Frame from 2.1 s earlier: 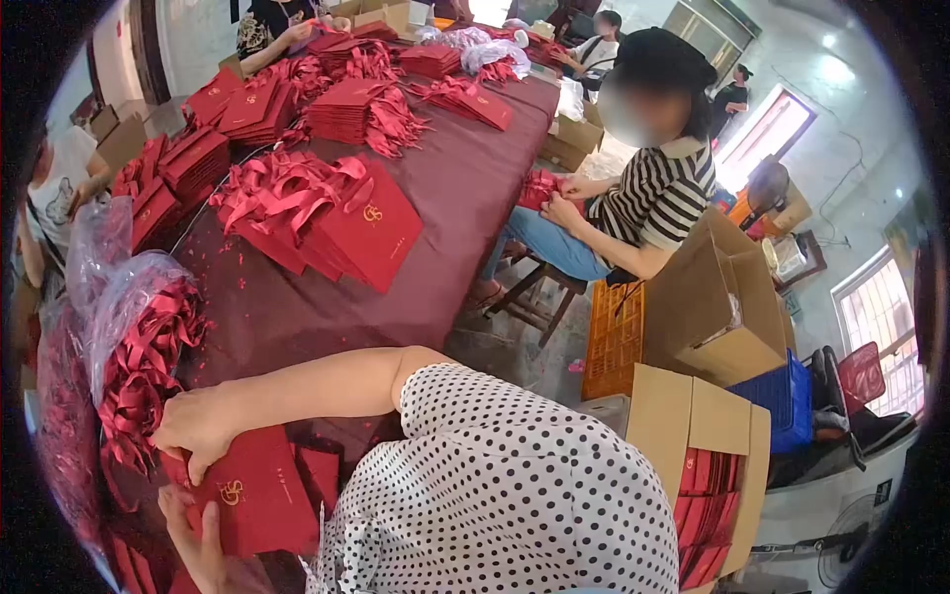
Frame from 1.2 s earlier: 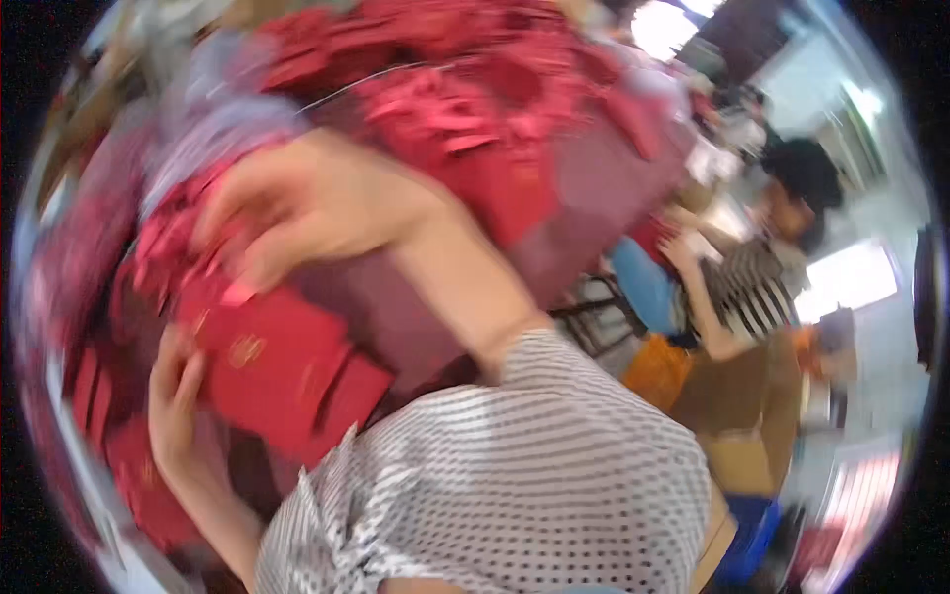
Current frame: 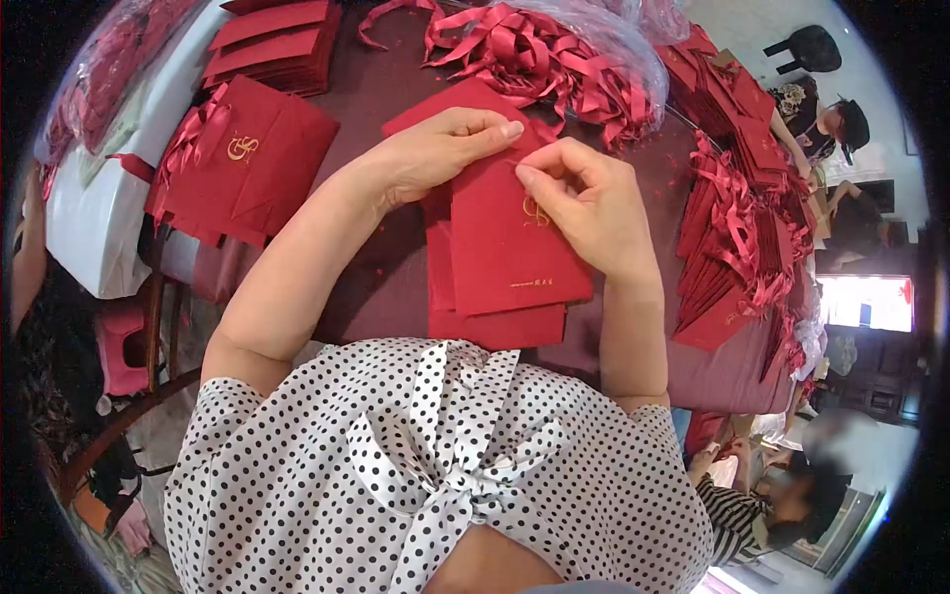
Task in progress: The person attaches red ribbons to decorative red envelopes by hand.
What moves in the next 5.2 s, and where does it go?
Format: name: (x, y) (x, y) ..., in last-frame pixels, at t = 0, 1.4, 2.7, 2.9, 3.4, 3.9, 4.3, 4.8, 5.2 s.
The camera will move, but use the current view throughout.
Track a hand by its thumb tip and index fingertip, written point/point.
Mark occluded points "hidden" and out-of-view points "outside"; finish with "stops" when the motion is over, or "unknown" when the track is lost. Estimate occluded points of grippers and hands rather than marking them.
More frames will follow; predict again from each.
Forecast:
red paper gift bag with gold logo: (512, 230) (529, 250) (580, 259) (634, 274) (523, 227) (502, 239) (498, 239) (500, 236) (499, 228)
red satin ribbon: (531, 160) (541, 145) (508, 182) (545, 204) (526, 125) (507, 137) (511, 134) (509, 133) (501, 125)
red satin ribbon: hidden hidden hidden hidden hidden (612, 116) (723, 158) (656, 256) (600, 257)
left hand: (521, 125)/(524, 151) (489, 203)/(492, 195) (420, 109)/(423, 132) (433, 146)/(458, 157) (519, 149)/(520, 124) (507, 185)/(490, 162) (494, 175)/(487, 162) (496, 171)/(487, 163) (492, 168)/(484, 154)
right hand: (525, 177)/(529, 178) (510, 213)/(532, 186) (566, 347)/(608, 247) (628, 332)/(665, 268) (564, 128)/(534, 131) (613, 87)/(622, 91) (756, 124)/(761, 120) (776, 157)/(774, 152) (538, 157)/(529, 146)

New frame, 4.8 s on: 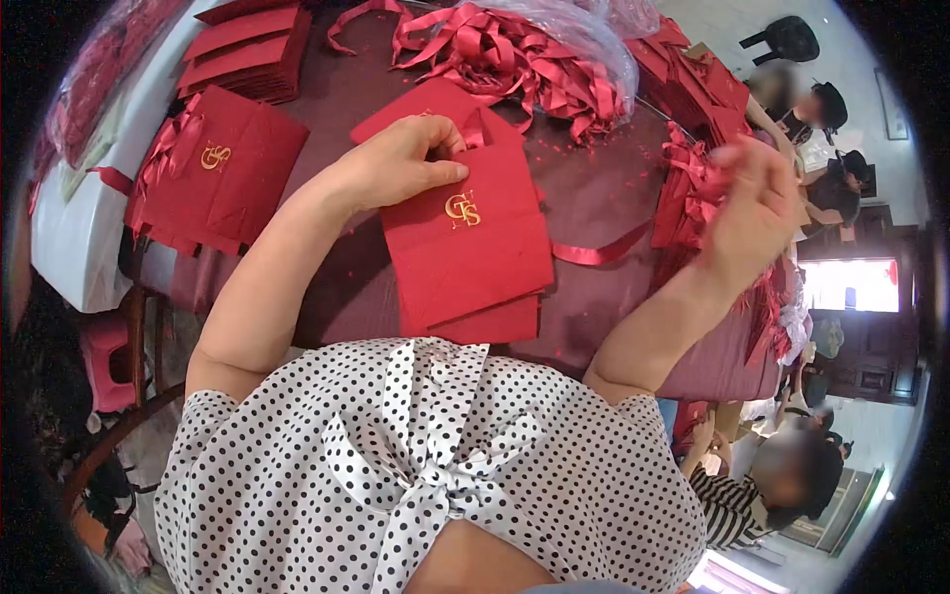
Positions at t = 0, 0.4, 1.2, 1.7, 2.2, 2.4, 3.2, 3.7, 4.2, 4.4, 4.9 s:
red paper gift bag with gold logo: (468, 233) (465, 225) (454, 236) (463, 239) (447, 256) (454, 226) (500, 248) (454, 171) (478, 205) (464, 210) (497, 230)
red satin ribbon: (473, 131) (465, 123) hidden hidden hidden (404, 130) hidden hidden hidden hidden hidden
red satin ribbon: (623, 245) (566, 248) (562, 250) (559, 251) (487, 175) (456, 115) (532, 151) (640, 181) (693, 191) (675, 204) (539, 210)
left hand: (461, 169)/(452, 162) (456, 166)/(449, 153) (464, 169)/(459, 158) (475, 167)/(463, 164) (446, 185)/(447, 171) (388, 83)/(386, 85) (459, 184)/(474, 141) (419, 113)/(428, 90) (449, 139)/(449, 122) (431, 134)/(432, 111) (474, 131)/(483, 144)
right hand: (744, 139)/(741, 134) (500, 153)/(492, 142) (493, 167)/(498, 163) (484, 170)/(496, 155) (473, 198)/(480, 170) (494, 178)/(516, 147) (532, 185)/(538, 155) (637, 227)/(637, 178) (736, 170)/(717, 153) (716, 145)/(716, 131) (535, 148)/(521, 126)

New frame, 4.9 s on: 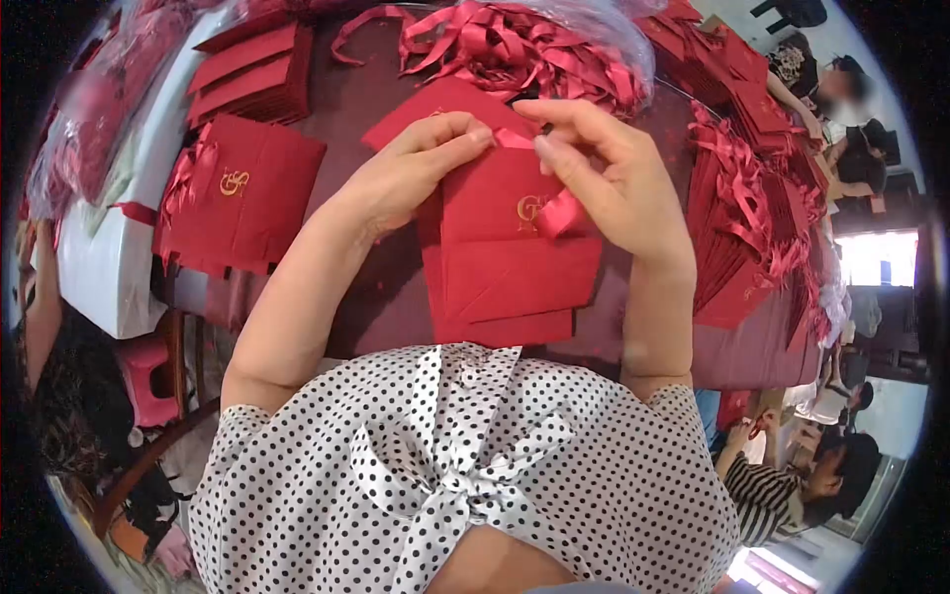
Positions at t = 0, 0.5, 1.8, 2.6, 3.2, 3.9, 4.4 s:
red paper gift bag with gold logo: (520, 230) (513, 240) (503, 200) (481, 210) (509, 216) (515, 164) (266, 175)
red satin ribbon: (558, 208) (551, 218) (541, 157) (515, 182) (493, 143) (294, 144) (218, 157)
left hand: (485, 131)/(497, 143) (490, 137)/(498, 149) (487, 147)/(475, 144) (439, 183)/(436, 169) (401, 101)/(407, 106) (496, 294)/(500, 96) (221, 184)/(182, 176)
right hand: (547, 143)/(530, 121) (520, 159)/(528, 148) (511, 141)/(521, 112) (475, 187)/(482, 163) (503, 211)/(520, 184) (519, 185)/(555, 156) (588, 128)/(603, 93)

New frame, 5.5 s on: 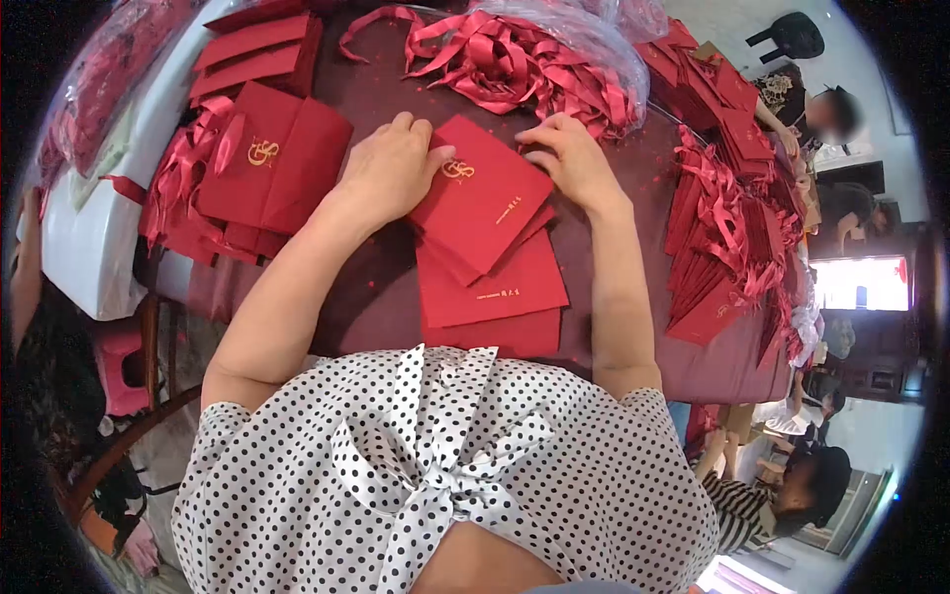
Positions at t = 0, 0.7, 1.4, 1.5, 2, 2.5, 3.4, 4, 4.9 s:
red paper gift bag with gold logo: (478, 193) (480, 221) (481, 233) (482, 233) (484, 232) (474, 249) (480, 263) (488, 216) (497, 189)
red satin ribbon: hidden (570, 181) (540, 165) (542, 165) (534, 169) (516, 181) (471, 138) (548, 157) (595, 126)
left hand: (445, 149)/(420, 137) (464, 158)/(461, 156) (466, 160)/(477, 151) (464, 159)/(475, 150) (479, 157)/(472, 157) (474, 179)/(466, 171) (407, 100)/(412, 111) (463, 184)/(448, 160) (459, 132)/(447, 137)
right hand: (533, 150)/(527, 135) (566, 147)/(571, 147) (509, 156)/(522, 142) (507, 157)/(520, 143) (516, 167)/(524, 160) (500, 182)/(508, 165) (534, 198)/(549, 178) (563, 176)/(565, 129) (626, 154)/(640, 149)

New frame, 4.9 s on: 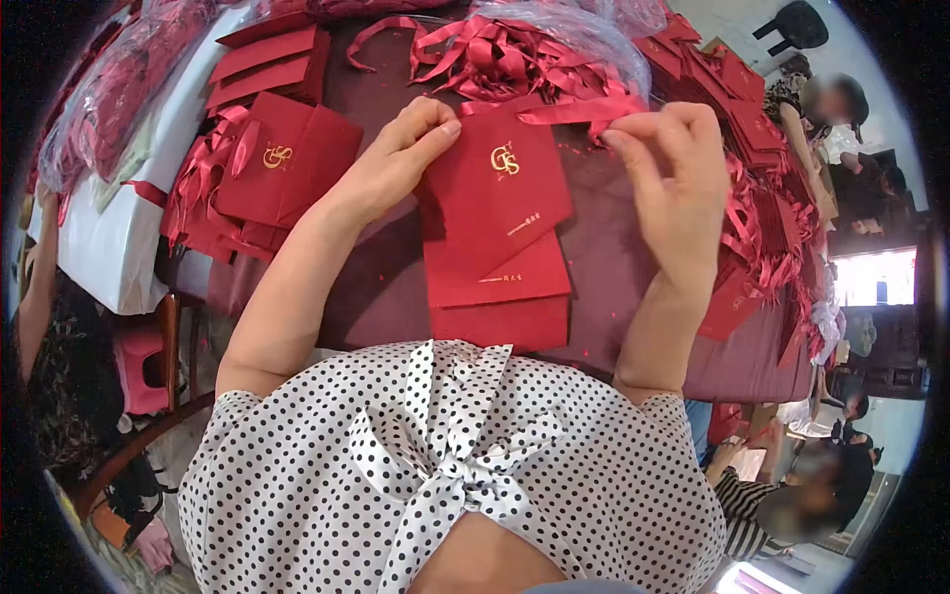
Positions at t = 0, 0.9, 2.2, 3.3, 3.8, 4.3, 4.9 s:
red paper gift bag with gold logo: (497, 181) (498, 223) (487, 271) (530, 251) (487, 217) (490, 267) (479, 256)
red satin ribbon: (582, 111) (497, 148) (494, 240) (463, 157) (467, 127) (476, 161) (472, 159)
left hand: (458, 129)/(449, 135) (462, 123)/(475, 146) (451, 252)/(453, 240) (348, 132)/(379, 146) (457, 130)/(462, 103) (487, 220)/(474, 192) (471, 191)/(460, 187)
right hand: (615, 136)/(628, 130) (497, 163)/(495, 148) (470, 264)/(482, 221) (507, 318)/(575, 241) (535, 138)/(512, 135) (560, 69)/(559, 48) (565, 64)/(568, 59)

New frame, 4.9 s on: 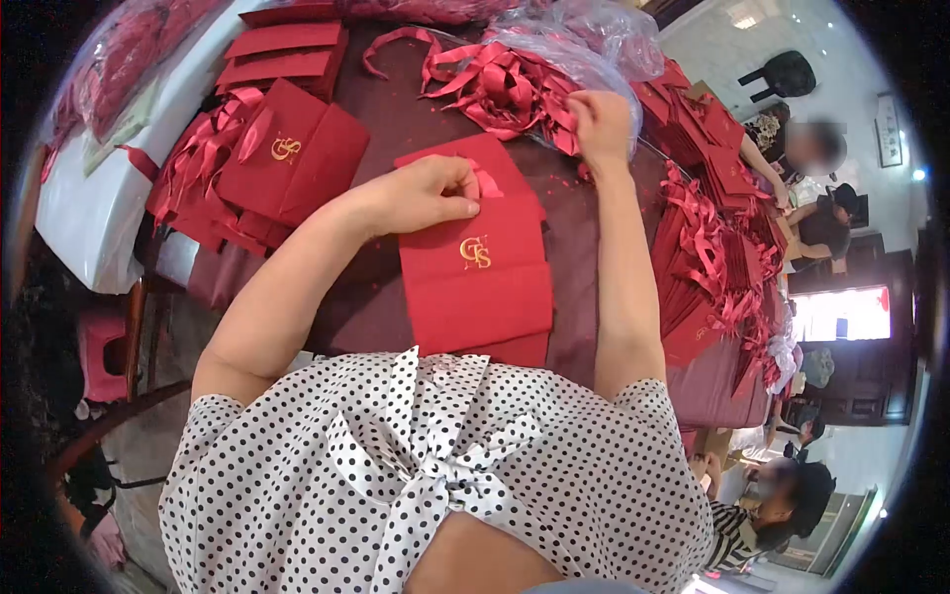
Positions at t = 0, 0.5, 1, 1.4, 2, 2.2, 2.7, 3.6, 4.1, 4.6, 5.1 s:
red paper gift bag with gold logo: (477, 273) (481, 275) (481, 281) (480, 287) (466, 295) (452, 288) (476, 285) (485, 261) (500, 261) (503, 253) (498, 262)
red satin ribbon: (481, 181) (486, 182) (479, 191) hidden hidden hidden (458, 222) (497, 168) stops
red satin ribbon: (579, 134) (566, 186) (572, 195) (581, 201) (511, 239) (504, 232) (492, 198) (603, 218) (561, 207) (519, 209) (527, 215)
left hand: (475, 211)/(466, 206) (480, 210)/(479, 206) (488, 221)/(485, 212) (484, 225)/(488, 217) (474, 230)/(473, 225) (452, 221)/(448, 209) (448, 176)/(436, 167) (472, 206)/(445, 191) (485, 207)/(469, 196) (494, 180)/(496, 195) (497, 182)/(489, 197)
right hand: (570, 102)/(574, 98) (520, 211)/(526, 204) (513, 218)/(520, 216) (514, 239)/(529, 215) (494, 247)/(510, 220) (483, 247)/(505, 215) (510, 243)/(530, 223) (679, 250)/(688, 240) (590, 228)/(580, 223) (531, 187)/(521, 183) (504, 212)/(503, 205)

